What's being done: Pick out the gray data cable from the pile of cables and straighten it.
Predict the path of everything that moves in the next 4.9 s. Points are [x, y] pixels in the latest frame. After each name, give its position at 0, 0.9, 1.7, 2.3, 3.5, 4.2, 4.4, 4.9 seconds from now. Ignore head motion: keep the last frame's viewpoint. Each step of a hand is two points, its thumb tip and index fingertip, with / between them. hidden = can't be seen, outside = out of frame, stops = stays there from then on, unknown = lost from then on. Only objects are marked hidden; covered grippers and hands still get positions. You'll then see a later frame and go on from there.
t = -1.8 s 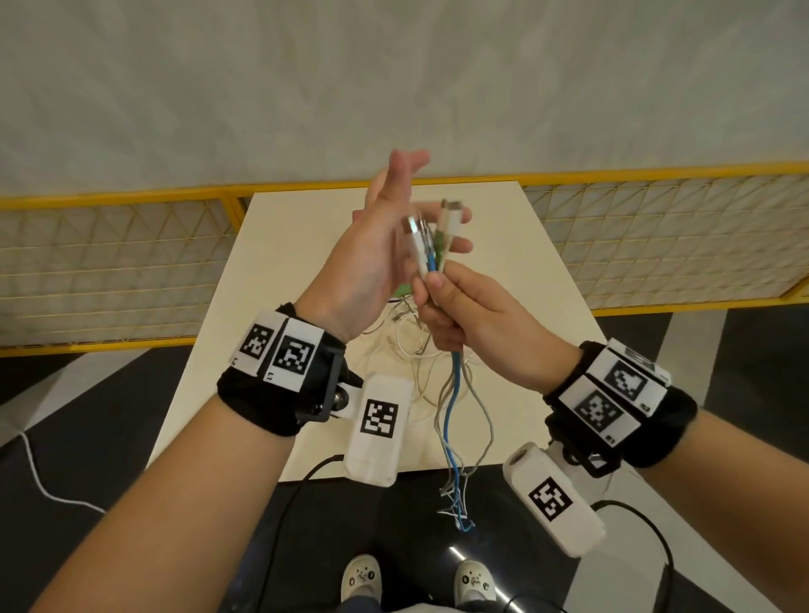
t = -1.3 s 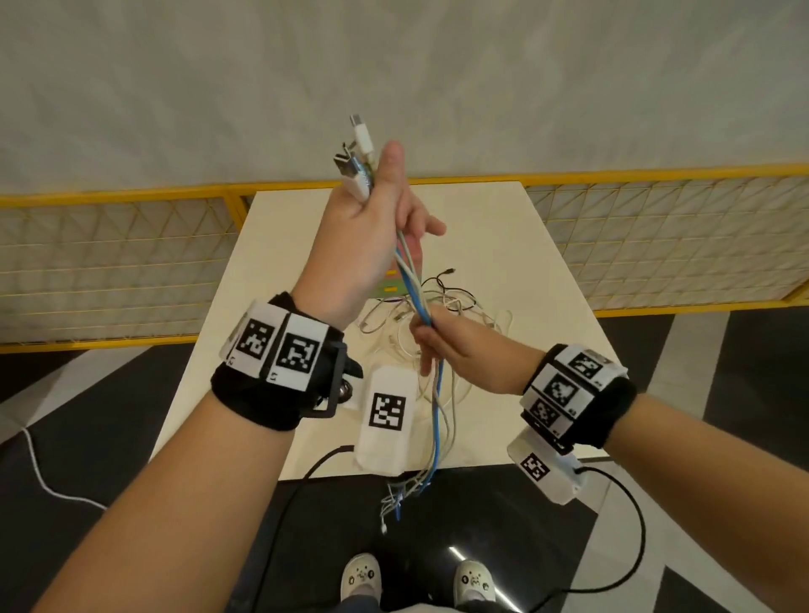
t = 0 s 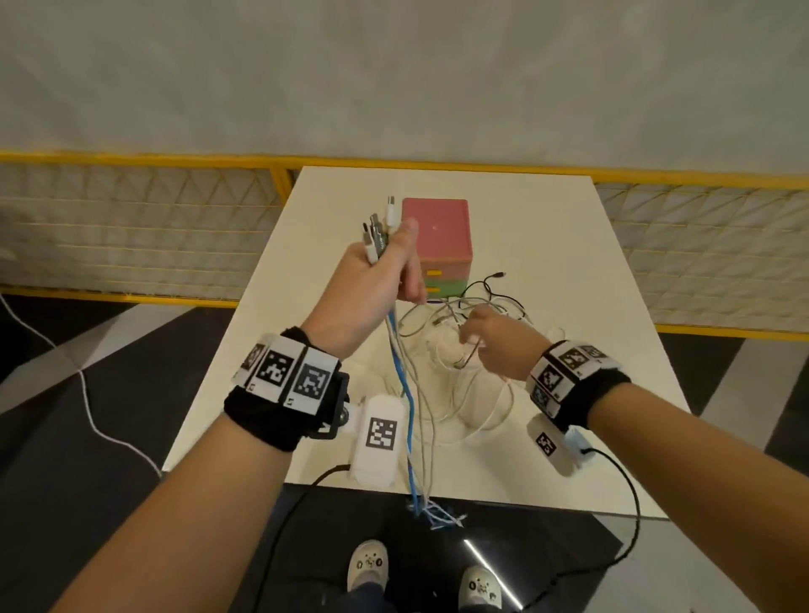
bundle of blue, white and gray cables: [398, 360] [417, 354] [400, 291] [377, 326] [350, 334] [361, 341] [336, 322] [398, 335]
gray data cable: [463, 336] [467, 315] [458, 297] [461, 291] [454, 198] [458, 224] [429, 193] [459, 234]
left hand: [410, 219]/[410, 292] [456, 240]/[468, 275] [380, 114]/[403, 162] [452, 173]/[476, 187] [380, 140]/[388, 187] [422, 169]/[428, 197] [342, 107]/[359, 150] [442, 256]/[450, 270]
right hand: [485, 348]/[462, 340] [469, 286]/[453, 293] [479, 305]/[478, 331] [474, 217]/[466, 231] [492, 224]/[497, 252] [483, 258]/[480, 282] [502, 254]/[513, 280] [469, 236]/[469, 254]

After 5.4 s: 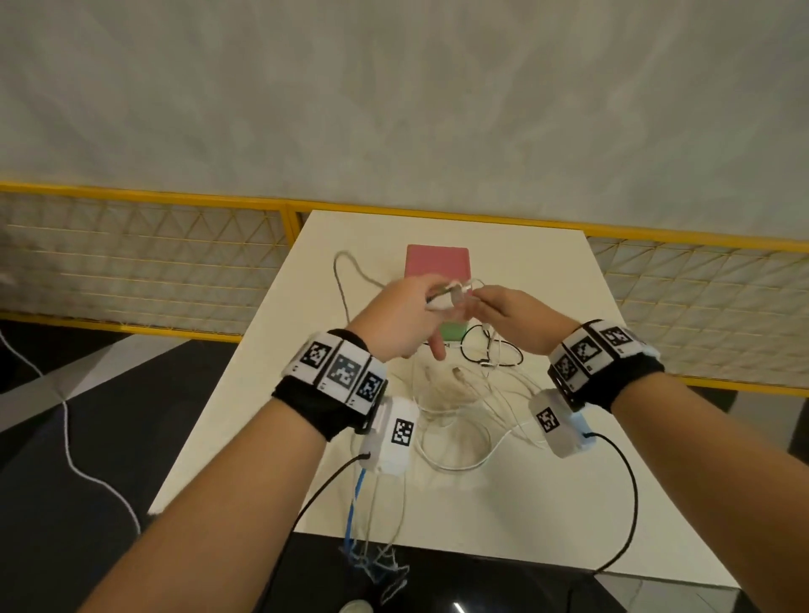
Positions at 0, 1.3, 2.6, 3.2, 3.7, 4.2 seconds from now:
bundle of blue, white and gray cables: [364, 480] [407, 394] [467, 494] [466, 495] [478, 476] [458, 416]
gray data cable: [354, 265] [524, 473] hidden hidden hidden hidden
left hand: [457, 303]/[464, 299] [464, 248]/[493, 330] [470, 294]/[488, 361] [520, 332]/[503, 385] [518, 289]/[513, 289] [471, 245]/[464, 327]
right hand: [469, 300]/[465, 316] [459, 371]/[440, 354] [442, 398]/[432, 428] [455, 395]/[451, 436] [468, 380]/[455, 403] [452, 424]/[452, 448]

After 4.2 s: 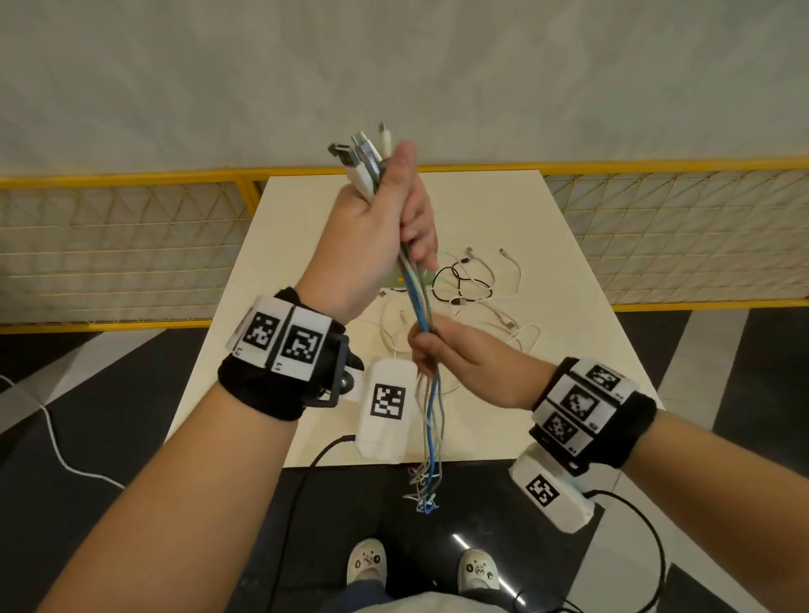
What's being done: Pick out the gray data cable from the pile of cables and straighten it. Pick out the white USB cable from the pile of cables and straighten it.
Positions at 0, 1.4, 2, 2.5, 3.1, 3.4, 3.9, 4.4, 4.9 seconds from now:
bundle of blue, white and gray cables: [422, 316] [352, 348] [363, 344] [377, 322] [376, 344] [372, 323] [387, 310] [331, 263] [358, 329]
white USB cable: [496, 322] [442, 340] [460, 331] [445, 327] [438, 312] [440, 313] [448, 310] [447, 298] [475, 300]
left hand: [413, 152]/[413, 226] [359, 242]/[385, 274] [401, 244]/[413, 279] [411, 223]/[428, 235] [441, 276]/[444, 278] [379, 204]/[410, 229] [418, 202]/[420, 241] [279, 90]/[294, 147] [422, 219]/[422, 256]
right hand: [420, 332]/[423, 354] [434, 324]/[434, 329] [466, 241]/[457, 242] [429, 288]/[411, 288] [428, 235]/[421, 224] [431, 242]/[430, 213] [420, 269]/[414, 262] [446, 283]/[444, 306] [447, 205]/[445, 228]

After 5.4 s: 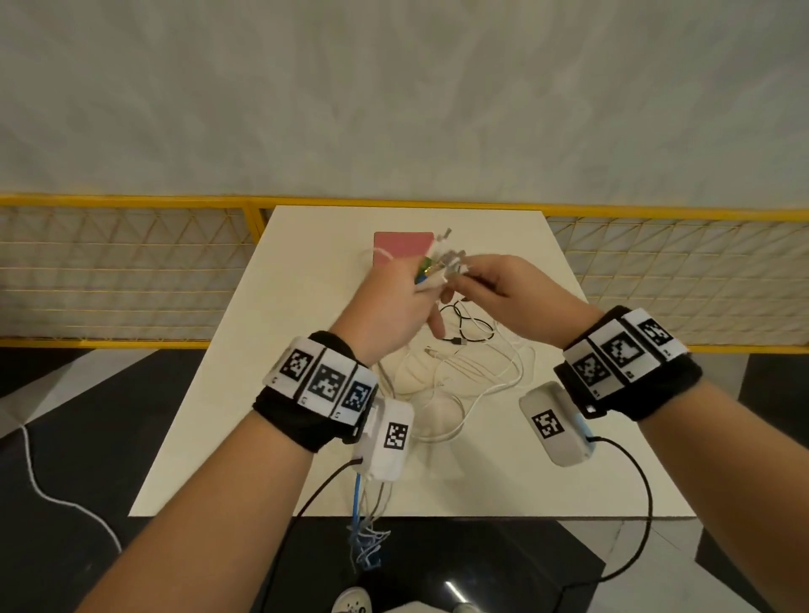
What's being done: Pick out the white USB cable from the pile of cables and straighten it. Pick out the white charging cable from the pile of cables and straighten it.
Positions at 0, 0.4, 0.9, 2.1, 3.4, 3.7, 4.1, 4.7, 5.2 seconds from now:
bundle of blue, white and gray cables: [379, 386] [353, 374] [353, 368] [438, 448] [373, 408] [355, 392] [341, 398] [386, 387] [383, 396]
white USB cable: [487, 329] [448, 276] [441, 247] [460, 484] hidden hidden hidden hidden hidden
white charging cable: [490, 386] [490, 386] [490, 386] [490, 386] [490, 386] [428, 367] [420, 314] [468, 308] [461, 303]
left hand: [445, 273]/[451, 294] [411, 256]/[428, 233] [384, 224]/[392, 185] [519, 324]/[541, 375] [368, 276]/[366, 326] [357, 271]/[354, 317] [356, 294]/[379, 327] [442, 312]/[436, 328] [435, 324]/[424, 318]
right hand: [450, 276]/[446, 298] [464, 277]/[460, 300] [490, 245]/[475, 263] [452, 392]/[429, 391] [474, 402]/[459, 406] [426, 393]/[418, 378] [430, 334]/[431, 341] [428, 342]/[444, 341] [441, 304]/[429, 315]

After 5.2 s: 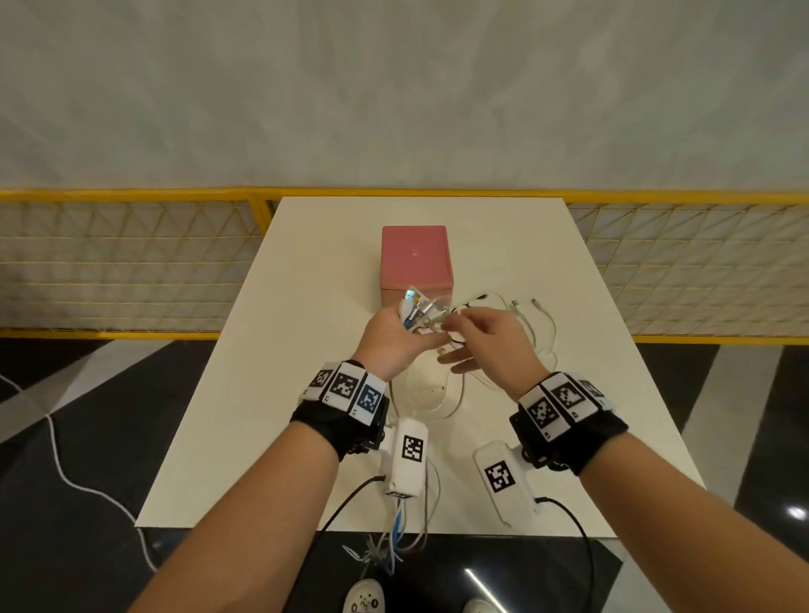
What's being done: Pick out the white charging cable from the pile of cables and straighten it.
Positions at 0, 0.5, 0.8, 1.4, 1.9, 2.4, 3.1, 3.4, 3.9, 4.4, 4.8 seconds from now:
bundle of blue, white and gray cables: [391, 411] [397, 380] [393, 402] [388, 376] [384, 408] [395, 398] [354, 392] [358, 408] [364, 416] [328, 403] [351, 420]
white charging cable: [474, 367] [459, 397] [484, 353] [476, 434] [453, 488] [475, 494] [457, 321] [479, 270] [467, 272] [412, 264] [450, 231]
left hand: [447, 333]/[435, 326] [435, 273]/[448, 281] [477, 331]/[474, 337] [421, 249]/[436, 277] [418, 278]/[434, 310] [434, 259]/[456, 292] [422, 234]/[446, 250] [418, 265]/[421, 306] [431, 265]/[439, 309] [322, 238]/[346, 242] [374, 236]/[396, 215]
right hand: [453, 314]/[440, 324] [442, 337]/[428, 352] [472, 257]/[448, 259] [431, 344]/[417, 364] [470, 251]/[447, 271] [437, 308]/[430, 341] [486, 314]/[492, 347] [516, 283]/[515, 313] [490, 273]/[487, 290] [528, 257]/[523, 281] [559, 239]/[547, 244]

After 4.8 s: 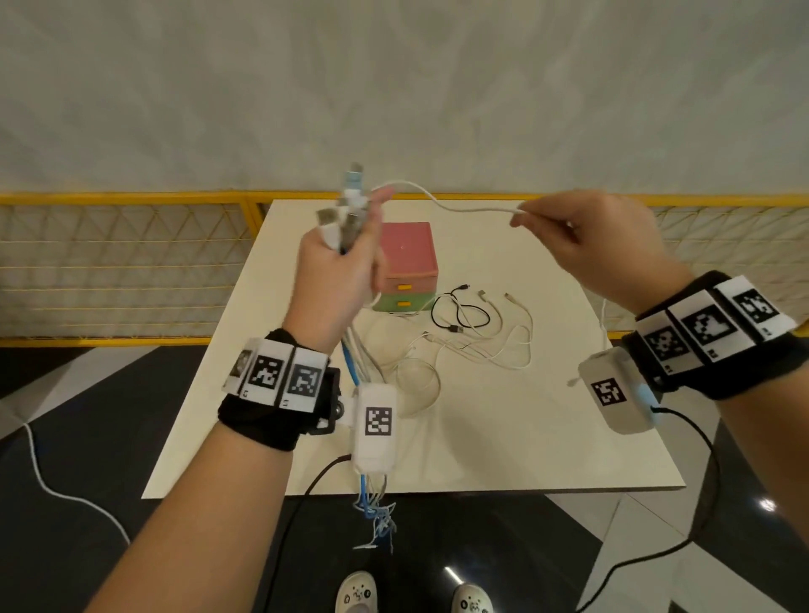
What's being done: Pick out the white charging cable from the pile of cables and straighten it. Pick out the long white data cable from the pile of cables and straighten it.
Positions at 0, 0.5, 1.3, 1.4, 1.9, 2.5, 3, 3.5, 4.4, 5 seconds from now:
bundle of blue, white and gray cables: [356, 360] [353, 349] [436, 399] [462, 406] [466, 400] [475, 394] [452, 337] [418, 362] [347, 373] [362, 367]
white charging cable: [436, 202] [451, 231] hidden hidden hidden hidden hidden hidden hidden hidden
long white data cable: [499, 351] [499, 351] [499, 351] [499, 351] [499, 351] [499, 351] [499, 351] [499, 351] [489, 348] [467, 317]
left hand: [375, 205]/[393, 188] [381, 185]/[402, 198] [500, 278]/[518, 301] [487, 268]/[503, 263] [500, 270]/[485, 250] [516, 230]/[501, 213] [421, 147]/[423, 225] [430, 213]/[425, 278] [375, 285]/[350, 299] [398, 269]/[407, 297]
right hand: [524, 208]/[515, 215] [529, 256]/[513, 276] [442, 341]/[418, 345] [435, 332]/[426, 360] [443, 321]/[440, 351] [461, 301]/[449, 322] [446, 356]/[446, 363] [409, 392]/[411, 395] [425, 366]/[419, 353] [414, 344]/[399, 351]

